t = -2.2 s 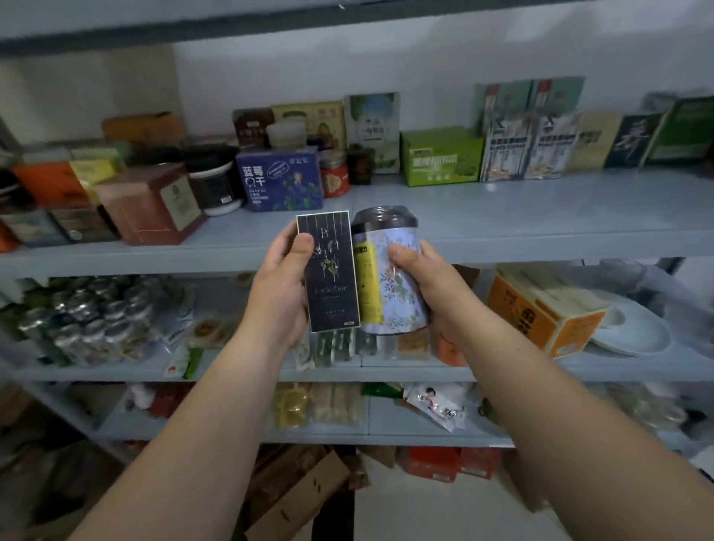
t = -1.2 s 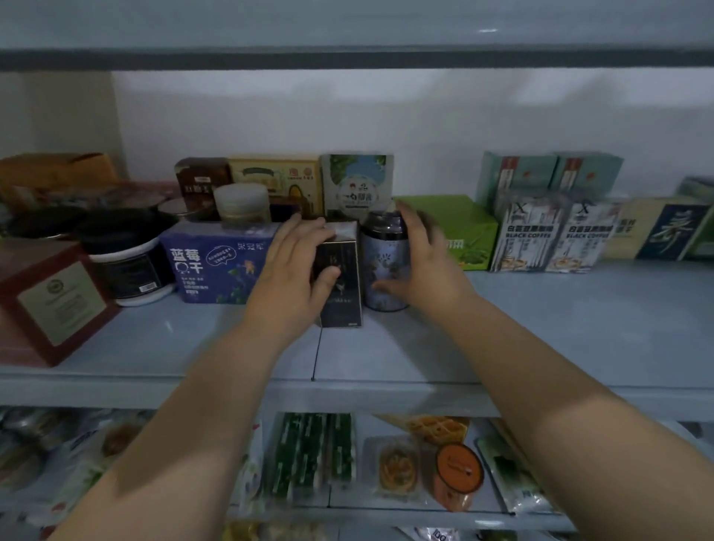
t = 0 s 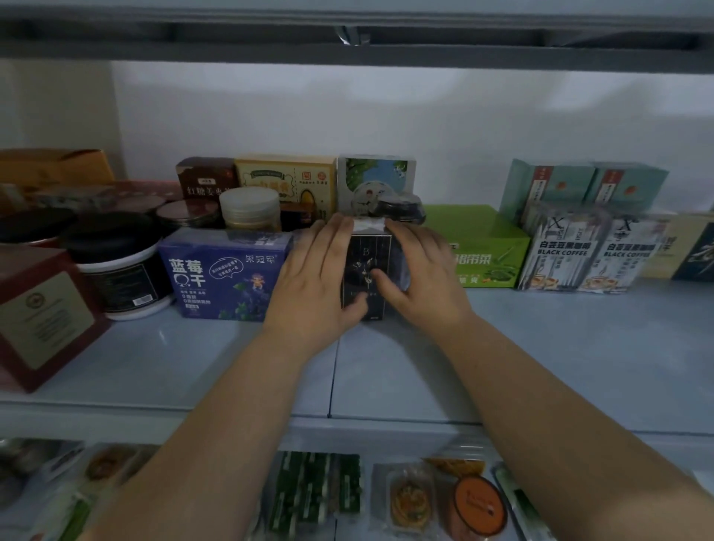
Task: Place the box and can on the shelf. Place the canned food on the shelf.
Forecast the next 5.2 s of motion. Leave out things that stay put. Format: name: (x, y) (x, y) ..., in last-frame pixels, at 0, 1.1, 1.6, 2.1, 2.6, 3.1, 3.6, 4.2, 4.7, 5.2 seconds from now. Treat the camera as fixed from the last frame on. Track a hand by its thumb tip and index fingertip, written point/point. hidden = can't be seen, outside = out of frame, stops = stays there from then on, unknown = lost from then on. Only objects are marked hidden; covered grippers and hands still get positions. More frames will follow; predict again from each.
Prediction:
tall black box with gold print: (365, 271) (329, 276) (319, 276) stops
left hand: (359, 290)/(341, 221) (277, 283)/(266, 243) (298, 281)/(277, 221) outside/(649, 450) unknown
right hand: (376, 268)/(391, 222) (332, 287)/(348, 229) (349, 295)/(366, 234) outside unknown

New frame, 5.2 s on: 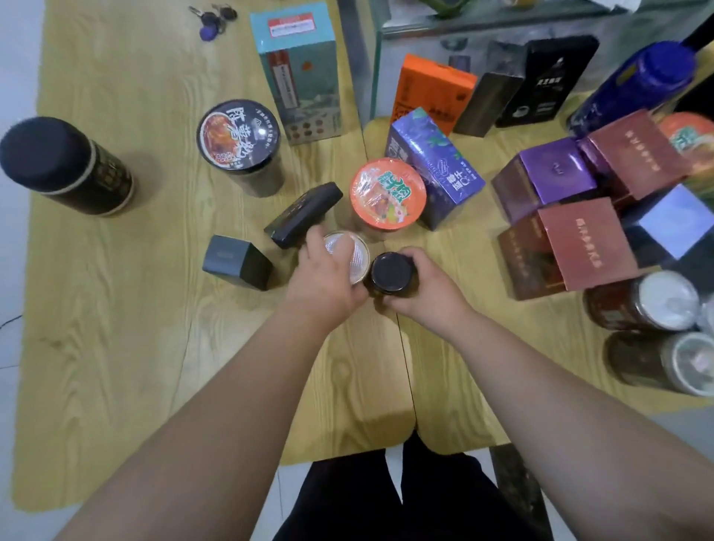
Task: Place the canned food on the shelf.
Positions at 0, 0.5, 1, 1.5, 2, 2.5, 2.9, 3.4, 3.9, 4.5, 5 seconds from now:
red can with silver lid: (347, 260) (373, 333) (404, 516) outside hidden hidden hidden hidden hidden hidden hidden
small dark jar with black lid: (393, 276) (430, 348) (453, 434) outside hidden hidden hidden hidden hidden hidden hidden
left hand: (360, 283)/(343, 249) (407, 362)/(358, 316) outside/(392, 468) unknown
right hand: (384, 302)/(396, 259) (427, 375)/(425, 331) (447, 419)/(426, 418) unknown

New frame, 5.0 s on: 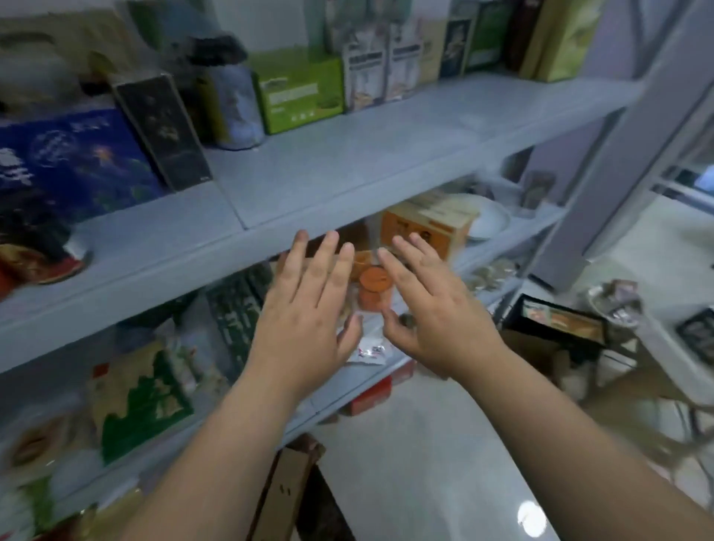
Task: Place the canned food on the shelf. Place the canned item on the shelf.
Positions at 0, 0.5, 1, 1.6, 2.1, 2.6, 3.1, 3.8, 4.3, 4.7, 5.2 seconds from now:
left hand: (355, 308)/(339, 246) outside outside outside unknown
right hand: (386, 304)/(386, 251) outside outside outside unknown

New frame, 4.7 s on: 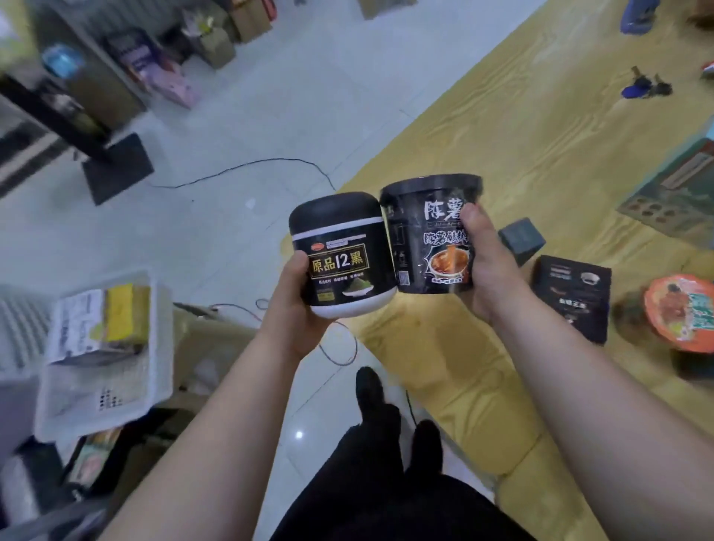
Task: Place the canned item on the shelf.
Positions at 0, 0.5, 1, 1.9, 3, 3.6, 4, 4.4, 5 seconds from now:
black tub with white band: (343, 255) outside hidden hidden hidden hidden hidden hidden hidden
black instant noodle cup: (433, 234) (32, 467) hidden hidden hidden hidden hidden hidden hidden
left hand: (321, 242)/(348, 242) outside unknown
right hand: (448, 205)/(438, 205) outside/(22, 425) unknown

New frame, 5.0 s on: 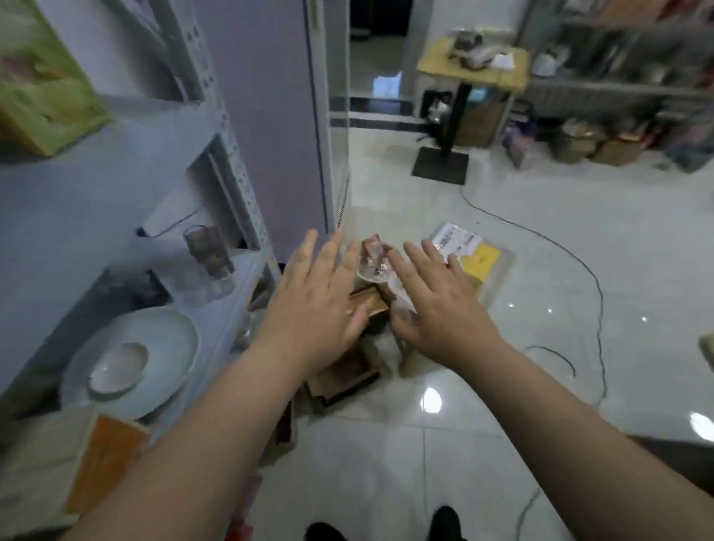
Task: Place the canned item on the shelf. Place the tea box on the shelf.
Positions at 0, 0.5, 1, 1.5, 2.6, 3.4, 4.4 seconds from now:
left hand: (366, 302)/(345, 244) outside outside outside outside outside outside
right hand: (396, 308)/(395, 254) outside outside outside unknown

